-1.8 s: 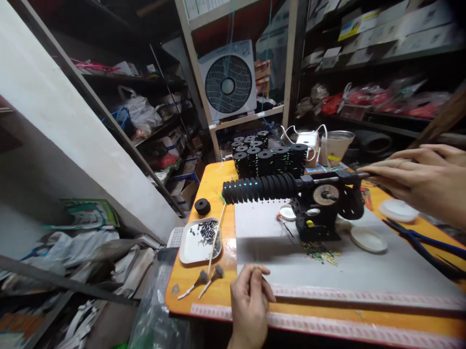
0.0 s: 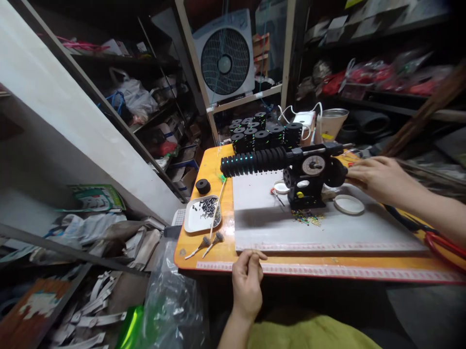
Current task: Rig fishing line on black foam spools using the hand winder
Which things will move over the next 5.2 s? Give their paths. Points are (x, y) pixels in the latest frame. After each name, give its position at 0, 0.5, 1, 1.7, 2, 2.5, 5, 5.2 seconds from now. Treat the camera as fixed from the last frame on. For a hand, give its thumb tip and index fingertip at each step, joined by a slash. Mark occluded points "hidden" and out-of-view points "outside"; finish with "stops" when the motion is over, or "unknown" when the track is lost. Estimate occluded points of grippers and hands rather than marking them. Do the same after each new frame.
left hand: (258, 253)/(266, 264) (262, 256)/(273, 265) (260, 241)/(270, 252) (256, 220)/(261, 230) (257, 224)/(263, 234) (260, 231)/(265, 241) (245, 206)/(255, 211) (247, 208)/(256, 214)
right hand: (345, 176)/(342, 177) (357, 190)/(346, 183) (366, 193)/(355, 188) (379, 191)/(374, 182) stops

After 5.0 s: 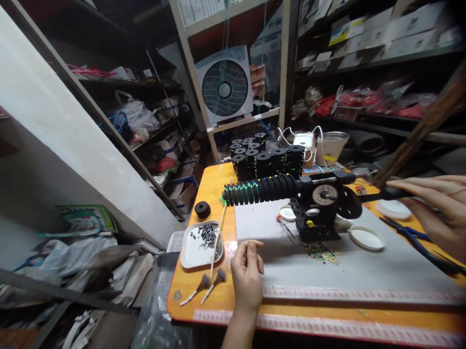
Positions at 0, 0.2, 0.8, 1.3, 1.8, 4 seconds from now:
left hand: (252, 241)/(262, 247) (254, 245)/(264, 250) (239, 279)/(241, 264) (235, 203)/(254, 210) (250, 228)/(260, 245) (260, 271)/(269, 294)

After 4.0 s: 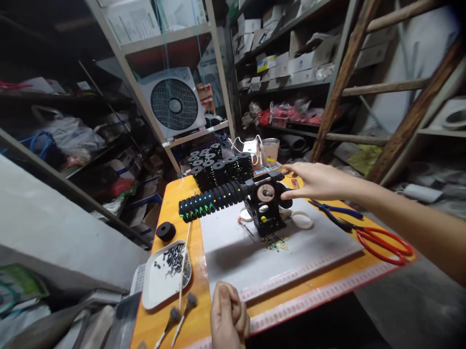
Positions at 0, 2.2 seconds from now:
black hand winder with crank: (266, 200) (266, 211)
left hand: (222, 283)/(234, 303) (228, 298)/(243, 323)
right hand: (279, 194)/(279, 174) (232, 182)/(222, 178)

